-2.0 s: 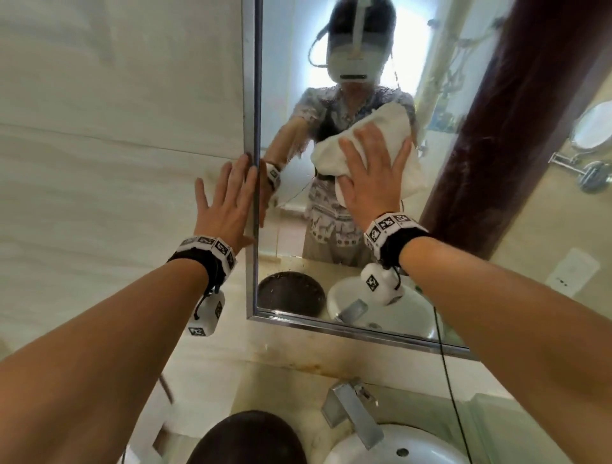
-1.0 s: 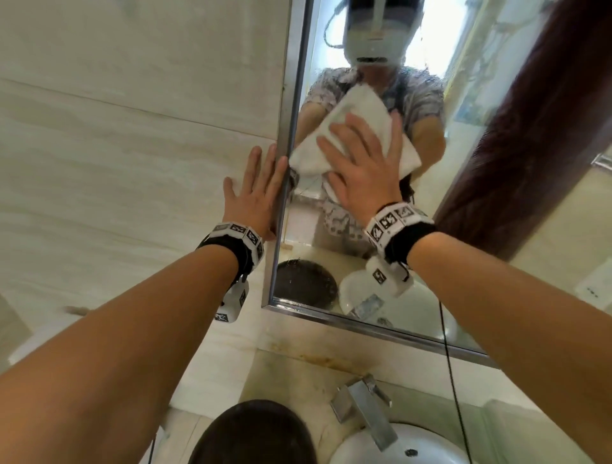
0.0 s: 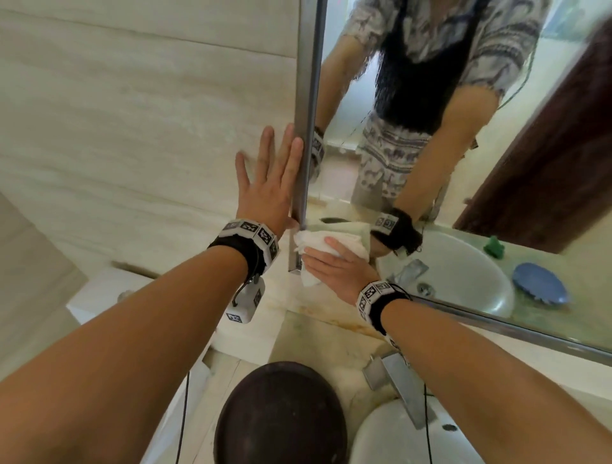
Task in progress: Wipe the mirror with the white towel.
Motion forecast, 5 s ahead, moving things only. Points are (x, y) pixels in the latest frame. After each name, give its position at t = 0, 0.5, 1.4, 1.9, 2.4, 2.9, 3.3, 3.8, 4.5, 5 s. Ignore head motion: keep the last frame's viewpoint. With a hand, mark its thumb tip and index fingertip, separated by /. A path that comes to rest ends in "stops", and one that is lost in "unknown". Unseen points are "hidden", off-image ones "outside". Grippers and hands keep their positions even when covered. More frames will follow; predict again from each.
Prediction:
white towel: (330, 253) (418, 233) outside outside outside outside outside outside outside outside
left hand: (297, 229)/(292, 141) (302, 229)/(295, 147) outside outside outside outside outside outside (566, 324)/(588, 259) (566, 326)/(563, 259)
right hand: (325, 268)/(310, 258) (404, 242)/(383, 231) outside outside outside outside outside outside outside outside

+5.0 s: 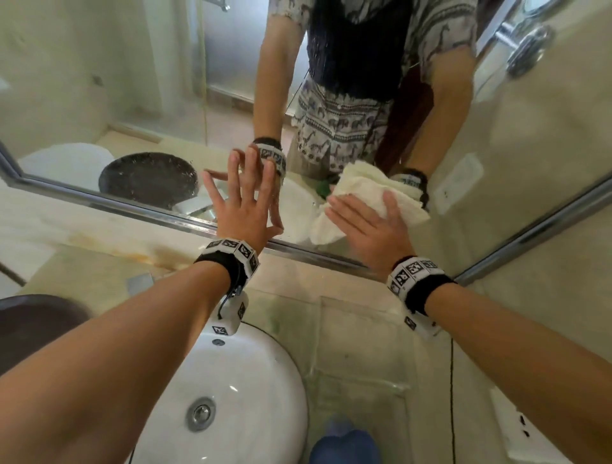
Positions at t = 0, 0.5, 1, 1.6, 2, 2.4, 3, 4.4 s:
white towel: (368, 206) (350, 244) (320, 156) (314, 231) (223, 192) (264, 110) (239, 211) (139, 138)
left hand: (286, 233)/(262, 162) (285, 235)/(261, 161) (228, 212)/(203, 138) (224, 214)/(180, 128) (175, 202)/(173, 137) (145, 185)/(73, 94) (163, 186)/(83, 103) (47, 157)/outside
right hand: (355, 222)/(330, 205) (351, 254)/(320, 243) (290, 183)/(281, 140) (314, 242)/(281, 231) (218, 215)/(182, 192) (225, 146)/(216, 102) (238, 226)/(207, 213) (129, 165)/(91, 126)

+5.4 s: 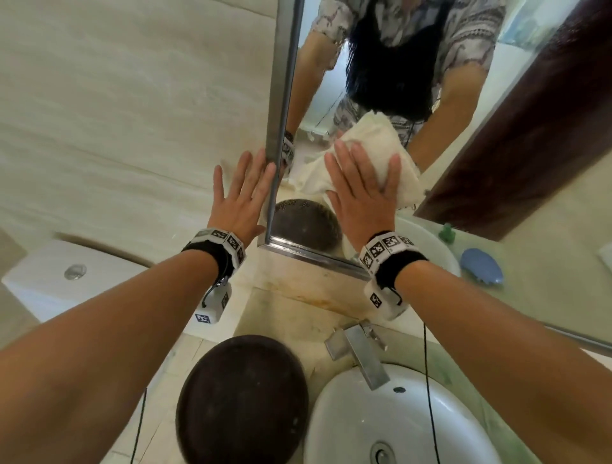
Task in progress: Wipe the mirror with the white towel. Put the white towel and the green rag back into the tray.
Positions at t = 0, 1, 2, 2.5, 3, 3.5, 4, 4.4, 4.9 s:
white towel: (363, 163) (416, 264) (370, 69) (321, 207) (363, 246) (452, 387) outside outside outside
left hand: (266, 232)/(265, 162) (268, 235)/(265, 166) (283, 186)/(270, 97) (254, 170)/(270, 96) (309, 258)/(301, 213) (464, 388)/(456, 389) outside outside outside
right hand: (329, 189)/(335, 149) (405, 277)/(381, 261) (334, 99)/(336, 51) (306, 223)/(295, 221) (344, 264)/(334, 252) (458, 381)/(461, 356) outside outside outside

